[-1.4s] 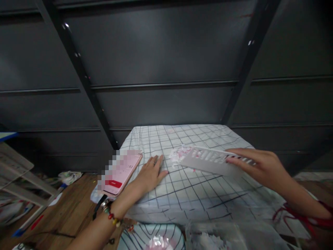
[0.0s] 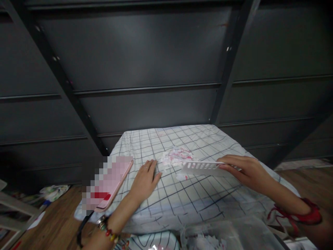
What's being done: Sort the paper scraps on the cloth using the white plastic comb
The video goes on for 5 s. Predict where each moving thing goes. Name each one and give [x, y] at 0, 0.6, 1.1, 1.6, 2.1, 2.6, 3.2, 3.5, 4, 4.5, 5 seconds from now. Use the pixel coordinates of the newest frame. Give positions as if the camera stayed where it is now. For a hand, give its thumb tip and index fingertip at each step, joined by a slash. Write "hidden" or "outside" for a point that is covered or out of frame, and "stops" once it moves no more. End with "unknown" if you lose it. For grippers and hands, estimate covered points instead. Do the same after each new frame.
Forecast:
white plastic comb: [207, 169] [211, 167] [214, 169] [216, 168] [228, 172] [236, 185] [193, 242] [199, 211] [201, 171] [182, 164] [185, 165]
left hand: [160, 173]/[157, 162] [160, 173]/[157, 162] [160, 172]/[158, 162] [160, 172]/[158, 162] [159, 172]/[157, 163] [158, 174]/[157, 164] [149, 184]/[149, 172] [149, 185]/[149, 172] [159, 181]/[157, 167] stops
right hand: [221, 165]/[216, 166] [227, 165]/[221, 167] [229, 163]/[223, 165] [232, 162]/[225, 165] [248, 170]/[240, 171] [259, 187]/[249, 185] outside [225, 211]/[214, 206] [218, 167]/[212, 168] [196, 160]/[190, 161] [198, 160]/[192, 162]

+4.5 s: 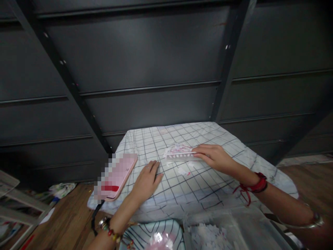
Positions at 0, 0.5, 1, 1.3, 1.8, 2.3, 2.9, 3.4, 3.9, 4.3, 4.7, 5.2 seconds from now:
white plastic comb: [183, 157] [186, 158] [193, 166] [198, 154] [209, 162] [186, 166] [200, 167] [206, 179] [219, 165] [197, 139] [190, 133] [191, 137]
left hand: [162, 174]/[160, 163] [161, 173]/[160, 163] [161, 173]/[160, 163] [161, 173]/[160, 163] [161, 173]/[160, 163] [160, 172]/[159, 163] [160, 172]/[159, 163] [162, 175]/[163, 165] [170, 168]/[170, 159] [163, 149]/[161, 144] [164, 148]/[161, 143] [164, 146]/[163, 143]
right hand: [196, 152]/[191, 154] [197, 153]/[192, 155] [204, 155]/[201, 158] [212, 148]/[207, 151] [221, 157]/[217, 160] [202, 161]/[199, 164] [213, 159]/[209, 162] [221, 170]/[220, 173] [233, 158]/[228, 160] [202, 131]/[199, 131] [194, 127]/[193, 126] [194, 130]/[194, 129]

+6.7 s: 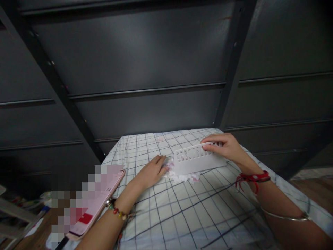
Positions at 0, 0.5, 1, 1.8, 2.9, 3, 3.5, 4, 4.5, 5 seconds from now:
white plastic comb: [198, 158] [199, 161] [203, 159] [209, 168] [209, 162] [207, 165] [206, 164] [202, 165] [202, 163] [199, 166]
pile of white and pink paper scraps: [181, 172] [179, 172] [178, 170] [178, 168] [177, 168] [177, 168] [177, 169] [175, 170] stops
right hand: [202, 146]/[202, 146] [203, 147]/[202, 147] [206, 146]/[207, 145] [210, 151]/[210, 150] [211, 147]/[211, 146] [210, 149]/[210, 148] [208, 149]/[209, 148] [206, 150]/[206, 149] [205, 150]/[206, 148] [203, 152]/[203, 150]

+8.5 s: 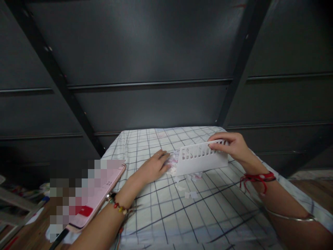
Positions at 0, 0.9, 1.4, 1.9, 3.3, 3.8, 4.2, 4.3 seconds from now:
white plastic comb: [202, 158] [202, 160] [199, 158] [200, 159] [211, 168] [211, 168] [209, 163] [210, 166]
pile of white and pink paper scraps: [175, 165] [175, 165] [174, 165] [174, 165] [181, 162] stops
right hand: [208, 145]/[208, 144] [207, 147]/[207, 146] [204, 146]/[205, 145] [206, 147]/[206, 146] [214, 151]/[215, 149] stops

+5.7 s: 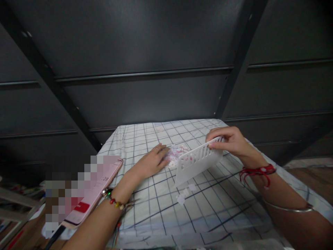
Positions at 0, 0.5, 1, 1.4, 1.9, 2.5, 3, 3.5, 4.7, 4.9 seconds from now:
white plastic comb: [199, 162] [200, 164] [232, 177] [240, 201] [228, 202] [254, 230] [226, 171] [195, 148] [199, 149] [202, 148]
pile of white and pink paper scraps: [177, 156] [184, 162] [184, 162] [184, 162] [184, 162] [184, 162] [184, 162] [173, 160] stops
left hand: [169, 160]/[170, 150] [170, 166]/[174, 152] [173, 188]/[182, 160] [173, 189]/[182, 160] [173, 191]/[183, 162] [173, 196]/[186, 166] [168, 167]/[169, 149] [160, 153]/[158, 144] stops
right hand: [206, 147]/[206, 146] [208, 146]/[208, 145] [254, 168]/[252, 166] [265, 200]/[264, 201] [254, 198]/[252, 199] [284, 230]/[279, 230] [244, 161]/[242, 161] [202, 132]/[202, 132] [204, 136]/[203, 136] [206, 135]/[206, 135]

